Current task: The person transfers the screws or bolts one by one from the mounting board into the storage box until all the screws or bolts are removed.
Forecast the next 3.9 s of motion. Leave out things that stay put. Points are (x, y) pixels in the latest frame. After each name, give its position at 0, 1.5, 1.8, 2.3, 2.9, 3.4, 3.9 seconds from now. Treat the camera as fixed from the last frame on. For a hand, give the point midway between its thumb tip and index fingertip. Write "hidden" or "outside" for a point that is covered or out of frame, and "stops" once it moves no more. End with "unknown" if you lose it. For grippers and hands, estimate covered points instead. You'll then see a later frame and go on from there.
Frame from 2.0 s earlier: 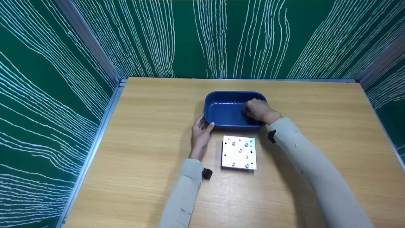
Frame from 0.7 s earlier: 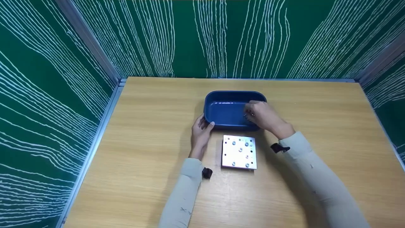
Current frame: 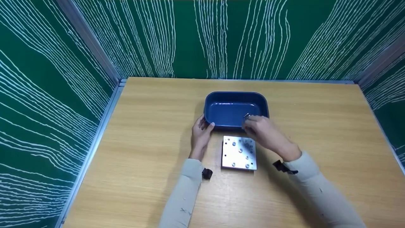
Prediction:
right hand: (252, 129) (255, 154) stops

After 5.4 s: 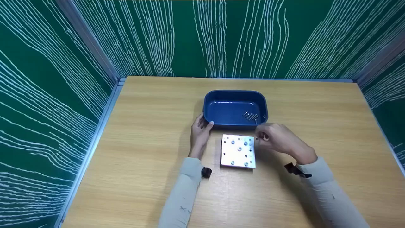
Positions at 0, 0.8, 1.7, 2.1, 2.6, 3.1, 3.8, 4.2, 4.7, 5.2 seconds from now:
small silver screw: (257, 139) (255, 128) (250, 122) (249, 119) hidden hidden hidden hidden hidden hidden
right hand: (265, 138) (264, 127) (256, 121) (254, 118) (252, 117) (252, 114) (253, 111) stops

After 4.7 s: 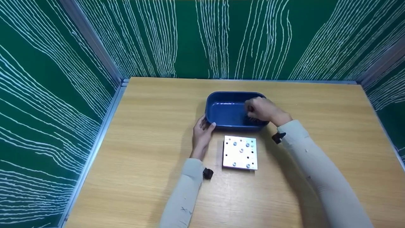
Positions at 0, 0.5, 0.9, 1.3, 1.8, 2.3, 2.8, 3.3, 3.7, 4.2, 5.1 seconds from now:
right hand: (255, 111) (254, 111) (254, 111) (254, 111) (253, 110) (254, 109) (254, 107) (254, 112) (254, 119) (255, 128) (248, 147)

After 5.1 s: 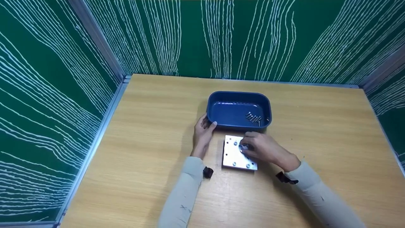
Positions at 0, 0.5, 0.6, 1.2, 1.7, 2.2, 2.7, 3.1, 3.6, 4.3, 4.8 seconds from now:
large silver bolt: (242, 150) (242, 150) (242, 150) (241, 149) (241, 149) (242, 148) (247, 142) (250, 133) (253, 122) (255, 113) (255, 112)
right hand: (248, 147) (248, 150) (248, 150) (249, 148) (249, 148) (250, 147) (253, 143) (258, 133) (262, 121) (263, 113) (263, 111)

